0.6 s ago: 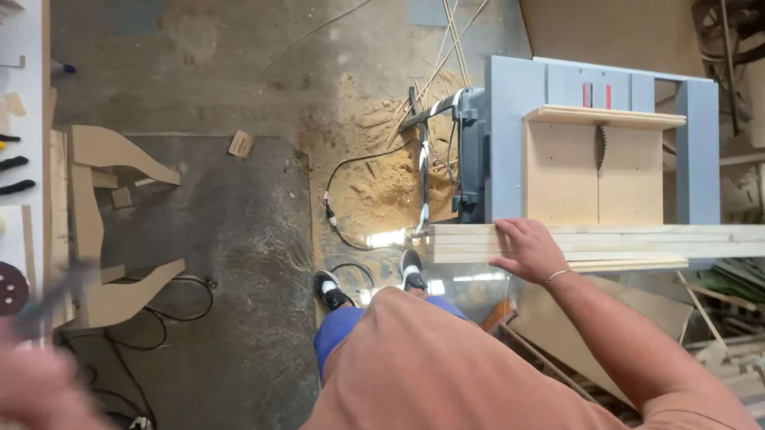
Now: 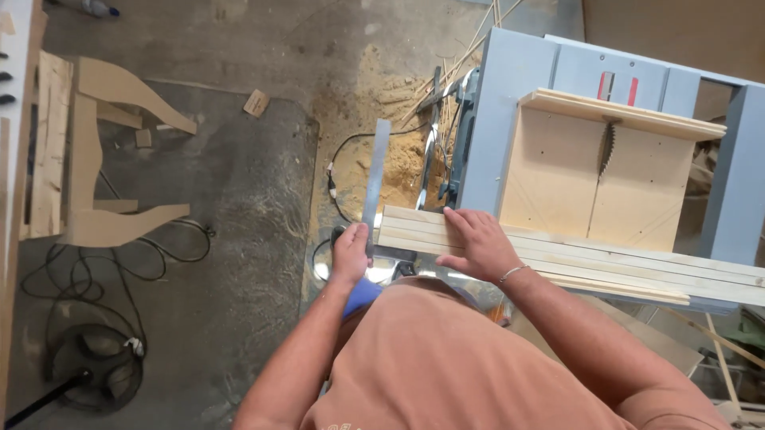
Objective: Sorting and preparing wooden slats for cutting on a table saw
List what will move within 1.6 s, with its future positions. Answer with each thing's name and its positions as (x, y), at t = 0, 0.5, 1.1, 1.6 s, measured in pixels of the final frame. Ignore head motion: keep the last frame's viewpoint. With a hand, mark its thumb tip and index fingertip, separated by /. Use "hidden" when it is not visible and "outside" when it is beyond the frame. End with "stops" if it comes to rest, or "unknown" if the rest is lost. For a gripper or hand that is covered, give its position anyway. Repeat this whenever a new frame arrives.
right hand: (435, 266)/(444, 210) (398, 268)/(409, 202) (400, 258)/(408, 202) (421, 227)/(412, 208)

